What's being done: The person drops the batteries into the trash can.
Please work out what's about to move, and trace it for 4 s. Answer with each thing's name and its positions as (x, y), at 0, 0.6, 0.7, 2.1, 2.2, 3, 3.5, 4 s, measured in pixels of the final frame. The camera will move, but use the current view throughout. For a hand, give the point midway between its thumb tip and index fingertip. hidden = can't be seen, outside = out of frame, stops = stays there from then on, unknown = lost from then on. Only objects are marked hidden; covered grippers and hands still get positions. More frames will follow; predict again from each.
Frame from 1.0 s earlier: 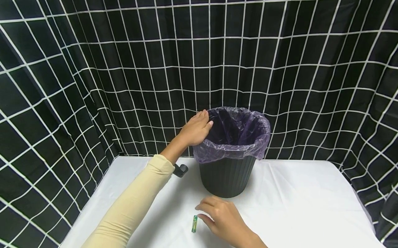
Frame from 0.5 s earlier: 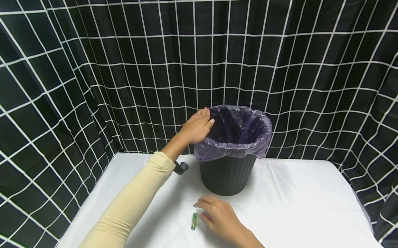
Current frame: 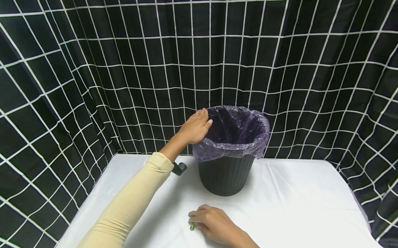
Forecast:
green battery: (193, 225) (198, 225) (198, 225) (206, 205) (210, 202) (221, 176) (225, 152) (229, 127)
right hand: (202, 212) (207, 217) (207, 216) (215, 199) (217, 195) (230, 169) (234, 148) (237, 127)

